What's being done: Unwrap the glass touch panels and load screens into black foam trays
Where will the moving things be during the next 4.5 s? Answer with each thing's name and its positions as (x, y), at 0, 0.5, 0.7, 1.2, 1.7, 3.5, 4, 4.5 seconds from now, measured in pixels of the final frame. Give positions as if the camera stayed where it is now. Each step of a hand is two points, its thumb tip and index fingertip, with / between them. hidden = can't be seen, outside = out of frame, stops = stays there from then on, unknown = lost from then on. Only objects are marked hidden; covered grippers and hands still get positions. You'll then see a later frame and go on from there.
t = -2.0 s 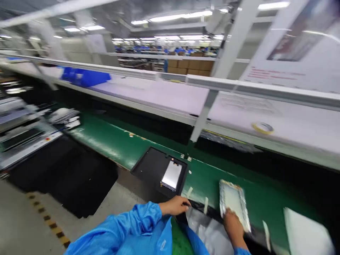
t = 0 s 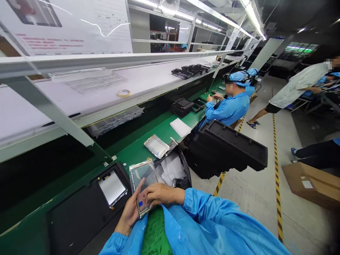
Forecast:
glass touch panel: (146, 186) (140, 210) (135, 213) (136, 213) (130, 216) hidden hidden (139, 184)
clear plastic film: (146, 184) (153, 177) (174, 154) (130, 196) hidden hidden hidden hidden
stack of white sheets: (181, 127) (181, 127) (181, 127) (181, 127) (181, 127) (181, 127) (180, 126) (188, 145)
left hand: (142, 188)/(143, 178) (135, 225)/(140, 202) (127, 217)/(136, 207) (128, 216)/(134, 212) (127, 218)/(127, 223) unknown

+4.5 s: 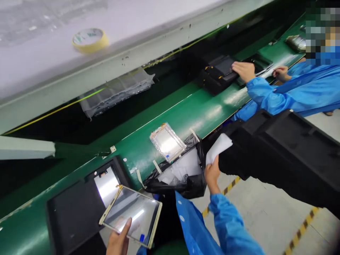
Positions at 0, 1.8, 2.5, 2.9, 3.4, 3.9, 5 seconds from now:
glass touch panel: (131, 215) hidden (151, 22) stops
glass touch panel: (168, 142) (168, 142) (168, 142) (168, 141) (167, 141) (167, 143) (137, 226)
left hand: (130, 221)/(128, 225) (98, 252)/(112, 233) (114, 239)/(123, 226) (135, 229)/(140, 217) (137, 224)/(137, 221) (148, 188)/(150, 185) outside

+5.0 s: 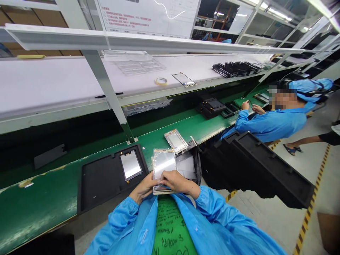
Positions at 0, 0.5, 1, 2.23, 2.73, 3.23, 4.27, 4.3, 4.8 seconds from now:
glass touch panel: (164, 170) (160, 181) (166, 195) (134, 170) (150, 167) (163, 164) (184, 79) stops
clear plastic film: (164, 169) (160, 181) (195, 147) (181, 166) hidden hidden hidden hidden hidden
left hand: (162, 181)/(164, 171) (154, 203)/(159, 186) (144, 198)/(148, 195) (138, 169)/(137, 170) unknown
right hand: (161, 183)/(162, 181) (152, 192)/(152, 191) (196, 133)/(194, 133) (187, 162)/(188, 167) unknown

